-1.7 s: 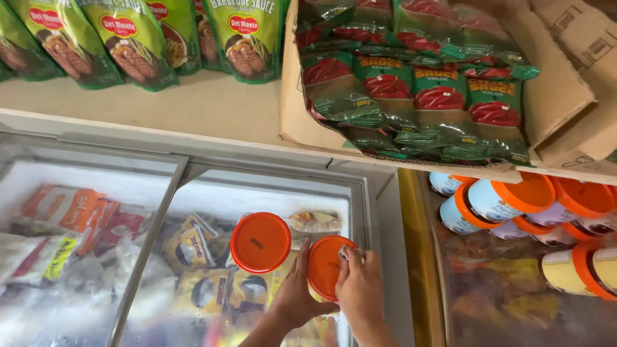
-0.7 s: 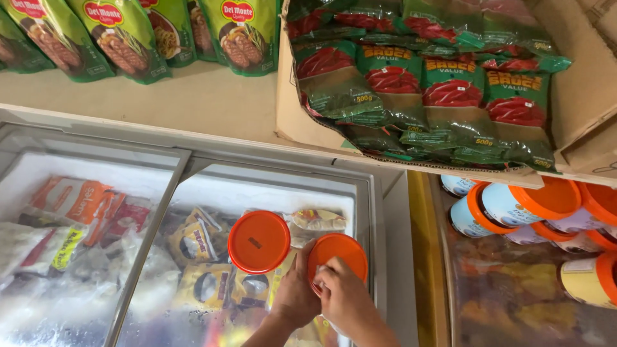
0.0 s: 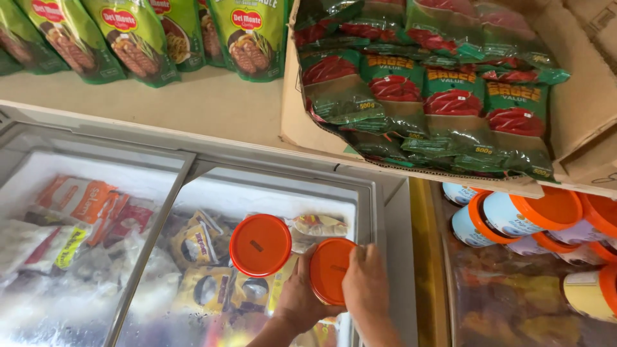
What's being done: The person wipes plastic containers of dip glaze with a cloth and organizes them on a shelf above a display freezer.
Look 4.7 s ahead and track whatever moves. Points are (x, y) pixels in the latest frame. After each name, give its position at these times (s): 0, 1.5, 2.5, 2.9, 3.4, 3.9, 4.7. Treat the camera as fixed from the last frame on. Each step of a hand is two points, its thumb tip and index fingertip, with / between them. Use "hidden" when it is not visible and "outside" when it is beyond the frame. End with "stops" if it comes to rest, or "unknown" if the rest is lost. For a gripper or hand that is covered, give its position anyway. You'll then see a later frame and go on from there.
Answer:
yellow tub of white dip glaze: (333, 273) (362, 289) (353, 288) (295, 264) hidden hidden hidden
left hand: (346, 303)/(315, 242) (376, 310)/(368, 261) (358, 305)/(348, 241) (273, 252)/(305, 199) unknown
right hand: (352, 265)/(352, 255) (390, 263)/(371, 262) (391, 234)/(352, 231) (378, 189)/(315, 175) unknown

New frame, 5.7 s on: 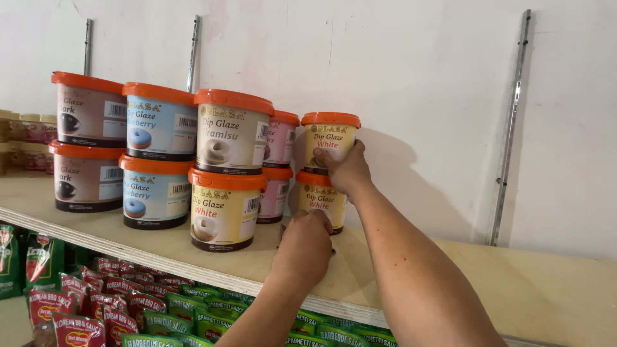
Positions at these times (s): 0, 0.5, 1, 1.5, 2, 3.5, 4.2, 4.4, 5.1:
pink cloth: (283, 232) (284, 233) (286, 227) hidden hidden outside outside outside outside
left hand: (327, 243)/(325, 229) (327, 245)/(327, 228) (325, 241)/(325, 228) (317, 232)/(311, 216) (321, 241)/(304, 240) outside outside outside outside
right hand: (315, 151)/(351, 145) (309, 165)/(342, 162) (307, 171)/(347, 162) (351, 259)/(375, 246) (450, 345)/(471, 309) outside outside outside outside

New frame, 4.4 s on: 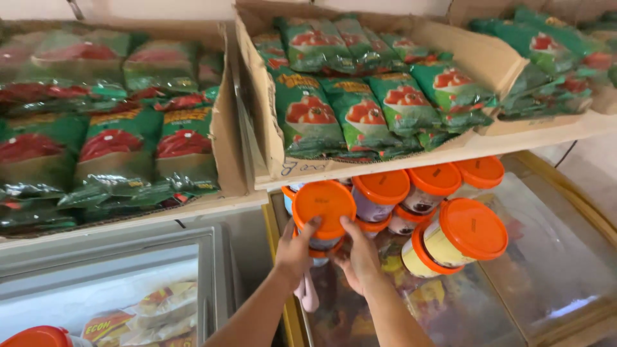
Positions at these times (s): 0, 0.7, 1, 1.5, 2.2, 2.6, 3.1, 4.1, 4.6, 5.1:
pink cloth: (308, 291) outside outside (237, 290) (325, 241) (321, 225) (333, 265) hidden hidden (224, 342)
blue tub of blueberry dip glaze: (323, 214) (146, 267) (129, 267) (130, 262) (130, 262) (130, 262) (130, 262) (130, 262) (130, 262) (152, 255)
blue tub of blueberry dip glaze: (322, 251) (153, 308) (141, 311) (164, 280) stops
blue tub of blueberry dip glaze: hidden (309, 180) (309, 180) (309, 180) (309, 180) (310, 175) (324, 192) (339, 219) stops
blue tub of blueberry dip glaze: (289, 199) (289, 199) (289, 199) (289, 199) (308, 191) (308, 188) (318, 220) (323, 243) stops
purple tub of dip glaze: (380, 194) (380, 194) (380, 194) (380, 194) (380, 194) (379, 181) (381, 214) (395, 245) stops
purple tub of dip glaze: (372, 225) (372, 225) (372, 225) (372, 225) (362, 217) (364, 210) (362, 244) (368, 266) stops
left hand: (316, 218)/(305, 212) (125, 286)/(135, 275) (102, 279)/(118, 274) (183, 302)/(186, 299) (311, 193)/(311, 194) (299, 183)/(303, 189) (314, 225)/(319, 230) (322, 300)/(322, 310) unknown
right hand: (347, 220)/(341, 218) (173, 271)/(170, 265) (148, 267)/(150, 261) (253, 279)/(271, 272) (383, 215)/(376, 214) (376, 213)/(375, 217) (371, 252)/(371, 254) unknown

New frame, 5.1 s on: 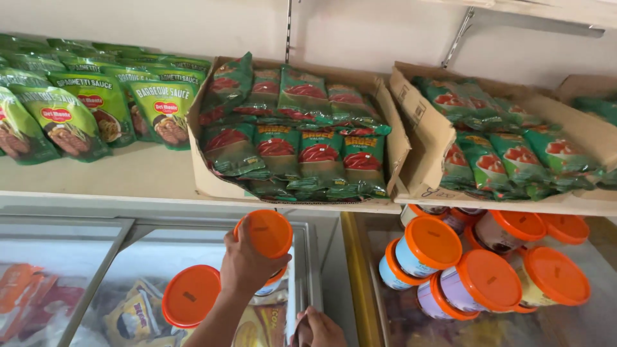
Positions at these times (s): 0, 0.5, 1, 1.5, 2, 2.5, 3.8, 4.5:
pink cloth: (301, 333) (304, 328) (309, 322) (303, 334) (287, 329) (298, 325) outside hidden
blue tub of blueberry dip glaze: (264, 241) (293, 305) (278, 339) outside (274, 343) (273, 343) (281, 344) (296, 338)
left hand: (287, 261)/(244, 215) (310, 332)/(270, 278) outside/(255, 312) outside/(260, 324) outside/(251, 317) outside/(252, 320) outside/(256, 320) outside/(302, 328)
right hand: (312, 306)/(301, 317) (337, 297)/(326, 298) (306, 325)/(327, 304) (270, 341)/(276, 320) (269, 343)/(274, 322) outside/(277, 325) outside (328, 328)/(317, 316)

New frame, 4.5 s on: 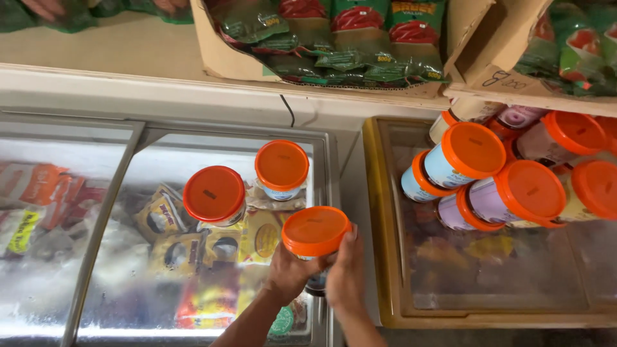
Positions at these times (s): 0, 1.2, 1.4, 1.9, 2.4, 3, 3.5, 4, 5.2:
pink cloth: hidden (335, 29) hidden hidden outside outside outside outside hidden
blue tub of blueberry dip glaze: (316, 241) outside outside outside outside outside outside outside outside
left hand: (329, 253)/(323, 232) outside unknown
right hand: (351, 233)/(338, 222) outside unknown

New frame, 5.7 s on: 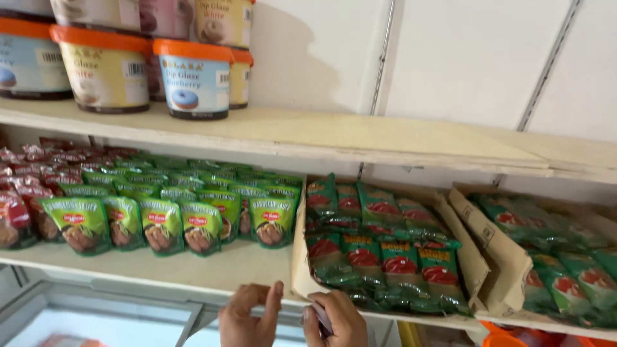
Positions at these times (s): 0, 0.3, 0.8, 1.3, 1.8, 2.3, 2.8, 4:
pink cloth: (319, 318) outside outside outside outside outside outside outside
left hand: (278, 286)/(274, 299) outside outside outside outside outside outside outside
right hand: (311, 307)/(312, 297) outside outside outside outside outside outside outside

